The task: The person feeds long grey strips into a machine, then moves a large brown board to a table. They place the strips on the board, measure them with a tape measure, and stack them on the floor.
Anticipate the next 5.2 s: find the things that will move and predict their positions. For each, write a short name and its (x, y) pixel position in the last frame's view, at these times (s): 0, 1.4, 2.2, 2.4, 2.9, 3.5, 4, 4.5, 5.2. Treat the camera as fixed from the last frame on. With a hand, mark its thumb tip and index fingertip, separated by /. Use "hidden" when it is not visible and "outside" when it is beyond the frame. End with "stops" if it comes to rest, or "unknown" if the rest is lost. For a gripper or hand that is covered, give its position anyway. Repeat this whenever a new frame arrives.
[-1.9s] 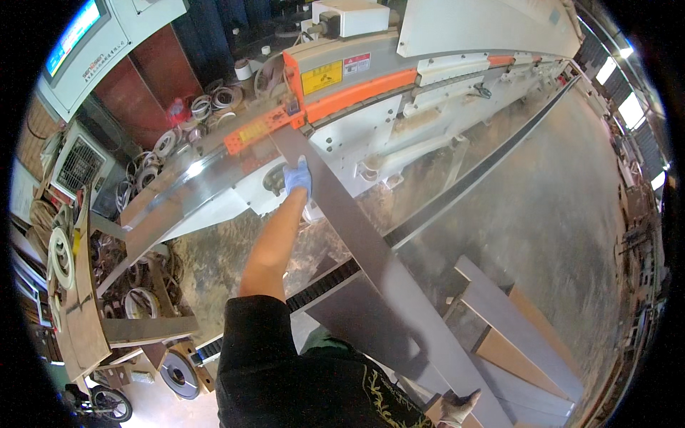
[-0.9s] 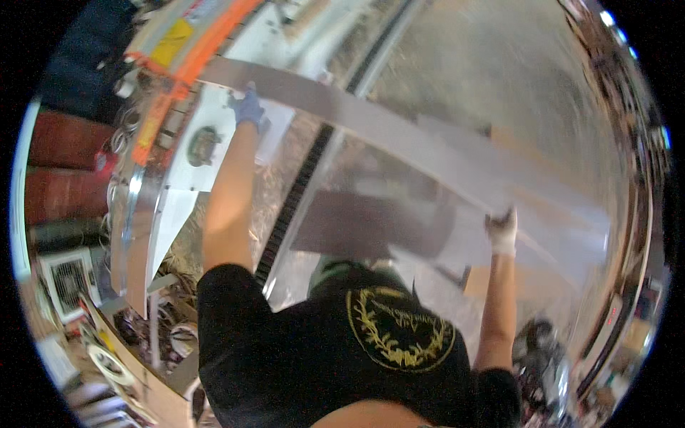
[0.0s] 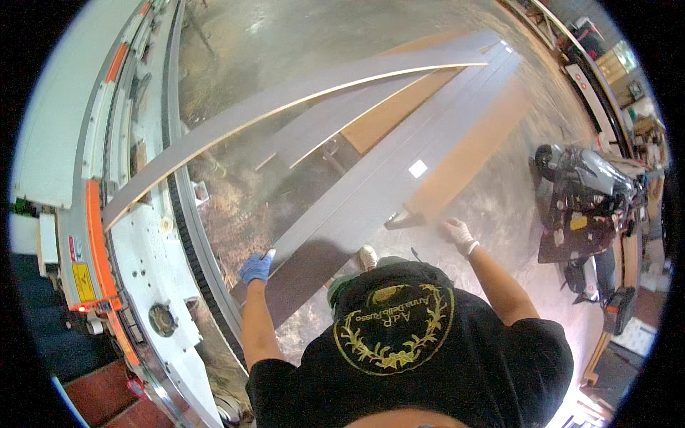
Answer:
long grey strip: (359, 180) (239, 279) (209, 270) (209, 272) (207, 262) (247, 174) (186, 90) stops
long grey strip: (348, 116) (348, 116) (348, 116) (348, 116) (348, 116) (348, 116) (348, 116) (390, 158) (265, 272)
left hand: (272, 250)/(260, 258) (153, 301)/(158, 310) (143, 294)/(152, 305) (143, 294)/(151, 305) (140, 288)/(150, 298) (151, 242)/(155, 240) (296, 163)/(295, 166) (272, 286)/(272, 281) (172, 322)/(179, 321)
right hand: (440, 222)/(439, 222) (377, 203)/(370, 206) (355, 189)/(349, 193) (354, 187)/(349, 192) (352, 174)/(348, 178) (324, 134)/(318, 136) (371, 192)/(368, 197) (440, 153)/(426, 158) (417, 154)/(404, 155)

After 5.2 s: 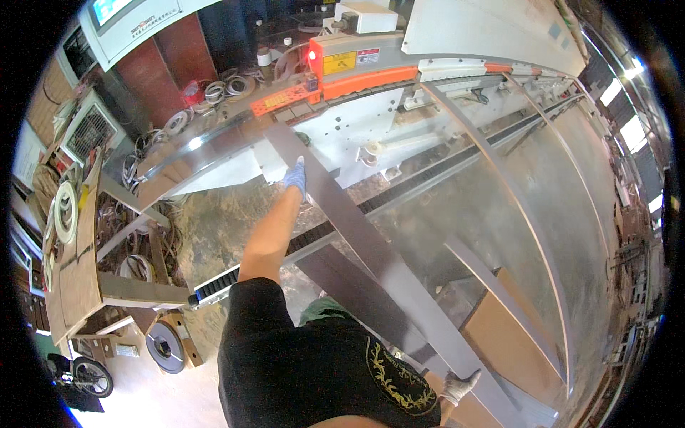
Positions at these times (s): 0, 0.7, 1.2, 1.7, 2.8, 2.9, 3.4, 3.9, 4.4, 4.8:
long grey strip: (385, 267) (379, 213) (389, 199) (445, 200) (521, 139) stops
long grey strip: (508, 300) (508, 300) (508, 300) (508, 300) (454, 343) (438, 330) (377, 270) (384, 241) (386, 224) (388, 222)
left hand: (306, 156)/(302, 161) (319, 123)/(311, 131) (328, 117)/(322, 127) (346, 107)/(344, 117) (350, 272)/(349, 267) (316, 207)/(323, 212) (295, 162)/(292, 166) (332, 132)/(324, 136) stops
right hand: (478, 371)/(474, 361) (460, 356)/(452, 347) (474, 349)/(467, 342) (478, 320)/(475, 316) (442, 335)/(434, 326) (486, 364)/(482, 352) (485, 360)/(479, 350) (458, 359)/(451, 353) (470, 351)/(463, 344) (476, 348)/(470, 340)

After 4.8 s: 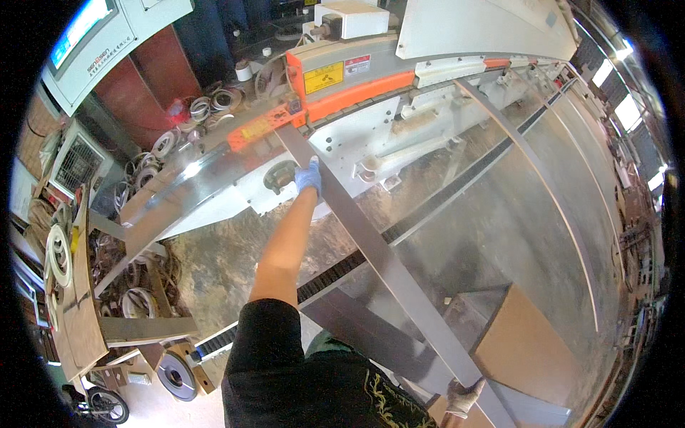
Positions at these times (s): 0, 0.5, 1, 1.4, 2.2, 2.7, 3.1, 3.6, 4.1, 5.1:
long grey strip: (387, 265) (391, 261) (421, 248) (529, 215) stops
long grey strip: (385, 325) (385, 325) (385, 325) (385, 325) (421, 361) (377, 313) (387, 302) (387, 275) (388, 266) (403, 248)
left hand: (316, 157)/(303, 164) (317, 156)/(306, 163) (342, 140)/(331, 148) (346, 237)/(344, 228) (362, 326)/(364, 327) (246, 206)/(246, 208) (294, 178)/(287, 181) (305, 150)/(296, 160) (309, 147)/(302, 157) (328, 138)/(318, 149)
right hand: (487, 378)/(480, 369) (490, 376)/(483, 368) (501, 352)/(495, 344) (410, 355)/(421, 336) (450, 379)/(458, 366) (473, 389)/(485, 368) (467, 408)/(482, 389) (461, 402)/(474, 384) (465, 400)/(481, 380) (479, 392)/(495, 373)

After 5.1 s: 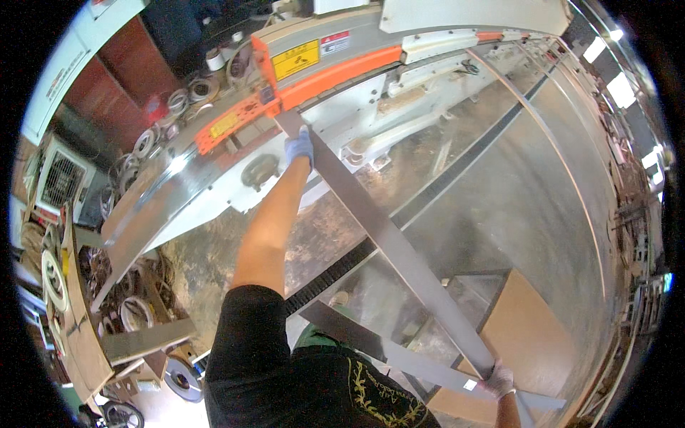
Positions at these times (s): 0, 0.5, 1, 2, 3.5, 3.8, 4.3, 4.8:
long grey strip: (396, 246) (454, 242) (556, 163) stops
long grey strip with white label: (412, 363) (412, 363) (436, 373) (383, 323) (394, 285) (398, 279) (415, 311) (409, 272)
left hand: (304, 125)/(294, 137) (363, 215)/(360, 206) (317, 322)/(312, 318) (231, 208)/(227, 208) (285, 149)/(269, 160) (287, 147)/(270, 158) (281, 164)/(275, 176) (308, 155)/(310, 167)
right hand: (481, 382)/(497, 362) (483, 346)/(496, 333) (403, 369)/(409, 351) (454, 392)/(473, 365) (456, 390)/(472, 358) (460, 387)/(482, 358) (467, 392)/(486, 364) (458, 375)/(481, 361)

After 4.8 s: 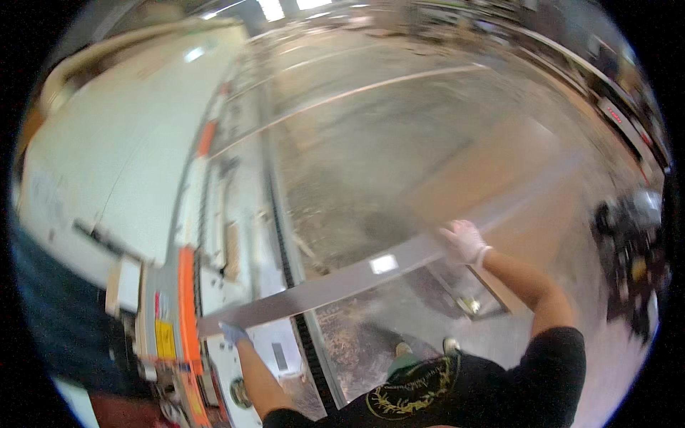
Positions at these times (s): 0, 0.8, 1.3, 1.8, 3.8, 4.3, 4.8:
long grey strip with white label: (359, 275) (426, 97) stops
brown board-topped wheeled table: (503, 209) (556, 208) (571, 185) (574, 166) (578, 97) (578, 89) (574, 82)
left hand: (244, 308)/(256, 312) (340, 327)/(317, 319) (428, 295)/(413, 289) (493, 221)/(482, 214) (594, 147)/(587, 138) (589, 137)/(575, 130) (586, 132)/(574, 124)
right hand: (468, 254)/(459, 229) (513, 313)/(529, 289) (540, 280)/(548, 258) (561, 242)/(576, 245) (621, 218)/(620, 221) (619, 164)/(618, 167) (605, 137)/(602, 129)

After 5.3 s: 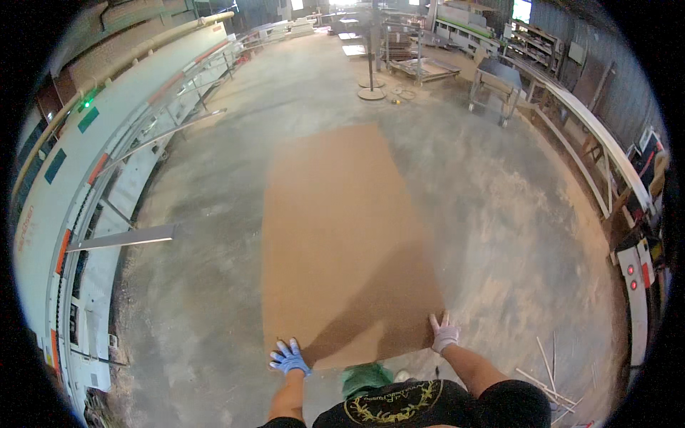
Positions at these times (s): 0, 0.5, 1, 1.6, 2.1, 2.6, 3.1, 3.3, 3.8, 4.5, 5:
brown board-topped wheeled table: (342, 235) (319, 162) (307, 110) (294, 86) (293, 66) (289, 55) (290, 47) (290, 43) (293, 38) (296, 35) (301, 32)
left hand: (311, 370)/(291, 340) (298, 290)/(283, 265) (288, 208)/(276, 190) (281, 147)/(275, 138) (279, 114)/(273, 107) (279, 90)/(275, 86) (279, 75)/(275, 72) (279, 68)/(277, 66) (281, 60)/(279, 58) (286, 52)/(284, 50) (304, 43)/(301, 47)
right hand: (434, 343)/(433, 314) (413, 268)/(409, 239) (374, 178)/(381, 162) (354, 123)/(364, 129) (336, 94)/(343, 100) (327, 76)/(332, 80) (319, 64)/(324, 66) (317, 59)/(322, 63) (314, 52)/(319, 55) (313, 45)/(316, 47) (314, 40)/(317, 44)

